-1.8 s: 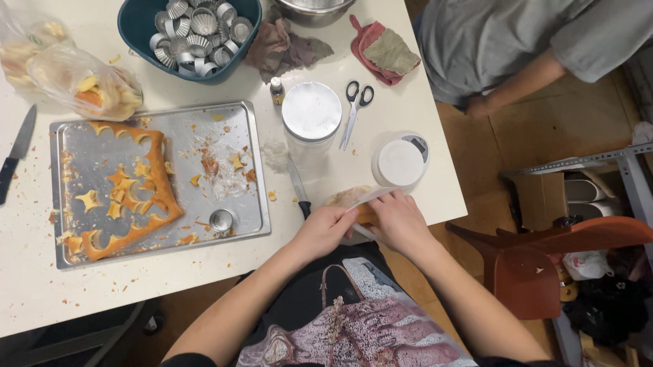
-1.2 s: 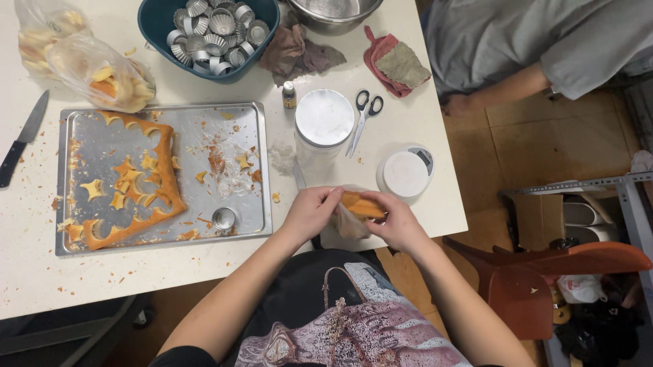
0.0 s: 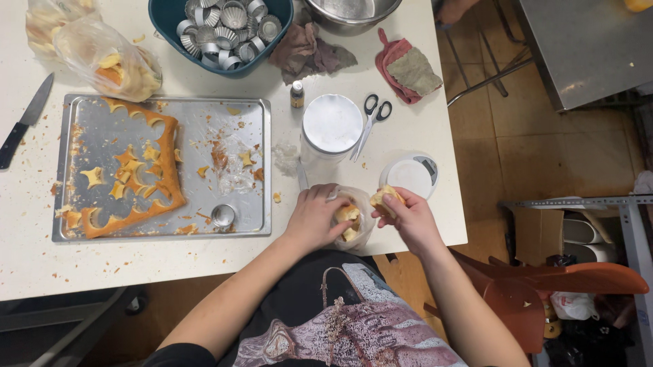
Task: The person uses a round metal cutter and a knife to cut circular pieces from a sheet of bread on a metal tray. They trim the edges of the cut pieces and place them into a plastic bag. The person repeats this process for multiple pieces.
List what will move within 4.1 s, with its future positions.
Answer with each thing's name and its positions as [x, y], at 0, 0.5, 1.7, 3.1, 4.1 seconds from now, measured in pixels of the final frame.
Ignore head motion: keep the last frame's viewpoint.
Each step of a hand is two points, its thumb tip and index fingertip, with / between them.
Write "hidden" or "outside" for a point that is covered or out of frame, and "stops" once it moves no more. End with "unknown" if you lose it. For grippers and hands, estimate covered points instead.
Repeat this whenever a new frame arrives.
clear plastic bag of bread scraps: [352, 222] [350, 234] [290, 215] stops
round metal cutter: [222, 215] [222, 215] hidden [151, 194] [164, 196]
small chunk of bread: [385, 199] [364, 208] [162, 215] [100, 190] [114, 191]
left hand: [348, 225]/[347, 203] [360, 220]/[354, 196] [196, 206]/[198, 194] [151, 195]/[155, 190] [159, 200]/[156, 198]
right hand: [386, 196]/[377, 193] [367, 209]/[363, 200] [210, 186]/[215, 185] [156, 209]/[148, 181] [161, 209]/[168, 194]

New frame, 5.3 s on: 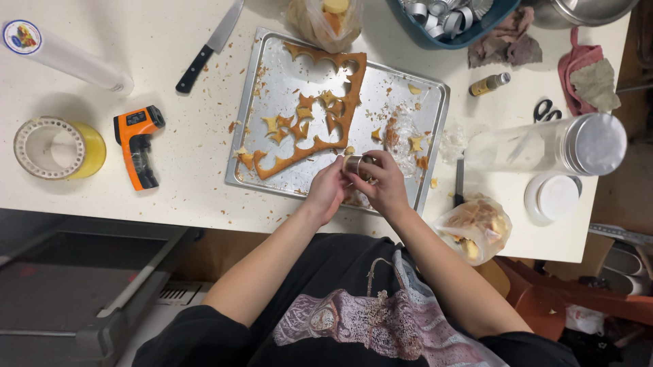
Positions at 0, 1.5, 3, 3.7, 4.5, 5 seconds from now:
round metal cutter: [355, 166] [514, 270] [510, 240] [365, 184] [355, 182] [354, 186]
small chunk of bread: [346, 169] [283, 89] stops
oblong chunk of bread: hidden hidden [367, 186] [349, 180] [345, 185] [346, 187]
left hand: [338, 157]/[354, 160] [428, 238]/[433, 226] [348, 182]/[354, 190] [341, 192]/[339, 177] [348, 190]/[349, 171] [347, 194]/[347, 179]
right hand: [353, 177]/[357, 167] [501, 257]/[503, 256] [487, 235]/[488, 233] [365, 199]/[366, 169] [355, 198]/[353, 169] [354, 201]/[351, 175]

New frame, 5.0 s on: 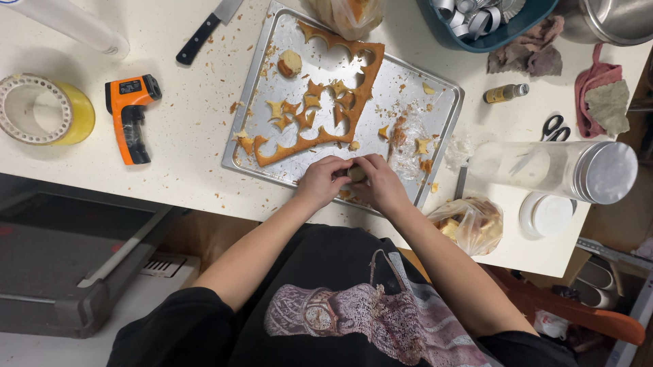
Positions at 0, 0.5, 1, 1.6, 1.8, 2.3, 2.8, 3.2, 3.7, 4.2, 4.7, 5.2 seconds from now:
clear plastic bag of bread scraps: [467, 225] [467, 225] [467, 225] [467, 225] [467, 225] [467, 225] [467, 225] [467, 225] [509, 253] [484, 260] stops
round metal cutter: [357, 172] [364, 166] [371, 170] [415, 185] [411, 185] [417, 190] [422, 206] stops
knife with plain black handle: [460, 183] [460, 183] [460, 183] [460, 183] [460, 183] [460, 183] [460, 183] [460, 183] [460, 183] [464, 194] [445, 185] [488, 165]
oblong chunk of bread: [348, 173] [353, 163] [351, 167] [317, 149] [320, 147] [329, 152] [311, 156] [314, 148] [327, 168] [339, 192] [336, 203] [364, 177]
crumpled clear plastic wrap: [460, 149] [460, 149] [460, 149] [460, 149] [460, 149] [460, 149] [460, 149] [460, 149] [460, 149] [460, 149] [460, 149] [466, 75]
left hand: [349, 180]/[350, 165] [340, 161]/[338, 150] [353, 173]/[358, 163] [302, 145]/[319, 132] [303, 141]/[321, 130] [324, 153]/[325, 138] [299, 134]/[318, 142] [297, 129]/[322, 135] [316, 145]/[340, 165] [328, 171]/[352, 185] [321, 187]/[343, 192] [347, 175]/[362, 165]
right hand: [355, 188]/[355, 161] [354, 176]/[367, 150] [367, 182]/[363, 176] [415, 186]/[420, 179] [409, 186]/[419, 180] [404, 192]/[428, 179] [440, 185]/[451, 180] [470, 213]/[482, 206] [505, 255]/[518, 253] [448, 219]/[463, 217] [439, 213]/[446, 211] [475, 202]/[471, 197]

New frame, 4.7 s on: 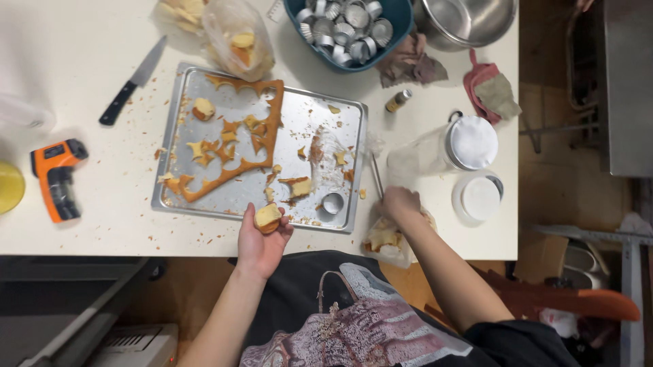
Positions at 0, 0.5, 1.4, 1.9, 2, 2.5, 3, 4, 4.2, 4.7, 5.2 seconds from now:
knife with plain black handle: [379, 181] [383, 149] [276, 194] [277, 194] [274, 183] [278, 187] [305, 166] [312, 172] [314, 169] [315, 160] [312, 159]
oblong chunk of bread: [267, 218] [273, 184] [264, 169] [261, 169] [265, 175] [258, 173] [260, 189] [278, 206] [281, 207] [282, 202] [289, 193]
crumpled clear plastic wrap: [373, 143] [346, 80] [194, 75] stops
left hand: [249, 206]/[271, 206] [254, 185]/[269, 174] [252, 181]/[258, 164] [255, 183]/[258, 163] [260, 186]/[263, 166] [248, 183]/[255, 164] [248, 193]/[264, 172] [276, 214]/[280, 194] [275, 207]/[280, 201] [282, 212]/[281, 199] [243, 169]/[240, 158]
right hand: [381, 208]/[388, 205] [383, 184]/[382, 181] [296, 224]/[297, 211] [296, 219]/[298, 201] [296, 217]/[298, 198] [296, 213]/[298, 194] [312, 192]/[300, 188] [289, 216]/[291, 203] [290, 214]/[294, 205] [293, 198]/[296, 194] [295, 192]/[295, 191]

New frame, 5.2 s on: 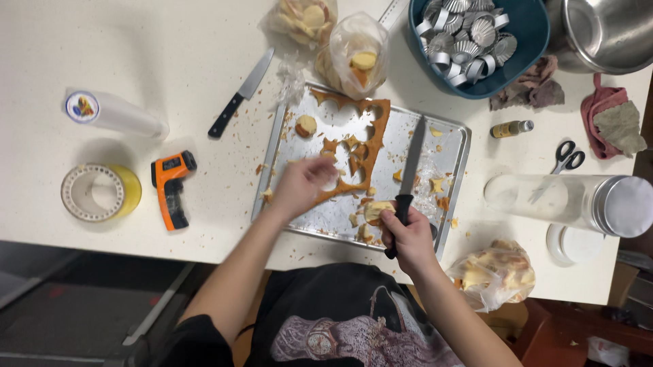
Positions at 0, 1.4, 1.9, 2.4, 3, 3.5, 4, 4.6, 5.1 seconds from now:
knife with plain black handle: [408, 181] [423, 172] [425, 175] [421, 169] [400, 21] outside outside [421, 92] [439, 181]
clear plastic bag of bread rounds: [354, 58] [354, 58] [354, 58] [354, 58] [356, 35] [346, 25] [345, 34] [356, 35] [380, 57]
small chunk of bread: [305, 126] [381, 193] [388, 213] [386, 194] [360, 36] [338, 18] hidden hidden hidden
oblong chunk of bread: [379, 211] [385, 200] [388, 212] [387, 194] [367, 50] [345, 33] hidden hidden hidden
left hand: [336, 180]/[333, 167] [387, 212]/[394, 188] [394, 227]/[398, 207] [392, 201]/[393, 184] [338, 30]/[339, 36] [325, 5]/[333, 2] [327, 10]/[336, 7] [348, 49]/[340, 30] [374, 84]/[358, 54]
right hand: [386, 212]/[384, 210] [390, 204]/[397, 195] [396, 216]/[398, 196] [392, 206]/[390, 187] [367, 62]/[374, 48] [344, 46]/[351, 21] [343, 34]/[347, 23] [392, 117]/[392, 116] [416, 188]/[417, 185]

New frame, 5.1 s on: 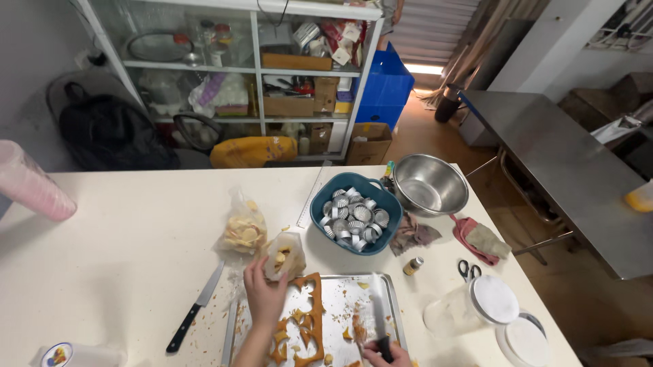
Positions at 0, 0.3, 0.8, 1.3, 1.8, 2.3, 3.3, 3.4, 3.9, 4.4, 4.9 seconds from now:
knife with plain black handle: [381, 328] outside outside outside [592, 358] [568, 357] [550, 354] [549, 356] [543, 358] [523, 361] outside
clear plastic bag of bread rounds: [283, 257] [318, 272] stops
left hand: [287, 275]/[268, 260] outside/[360, 347] outside [470, 348]/[459, 357] outside outside outside/[459, 355] outside/[449, 358] outside/[439, 353] outside/[350, 363] unknown
right hand: [365, 345]/[366, 341] outside outside unknown

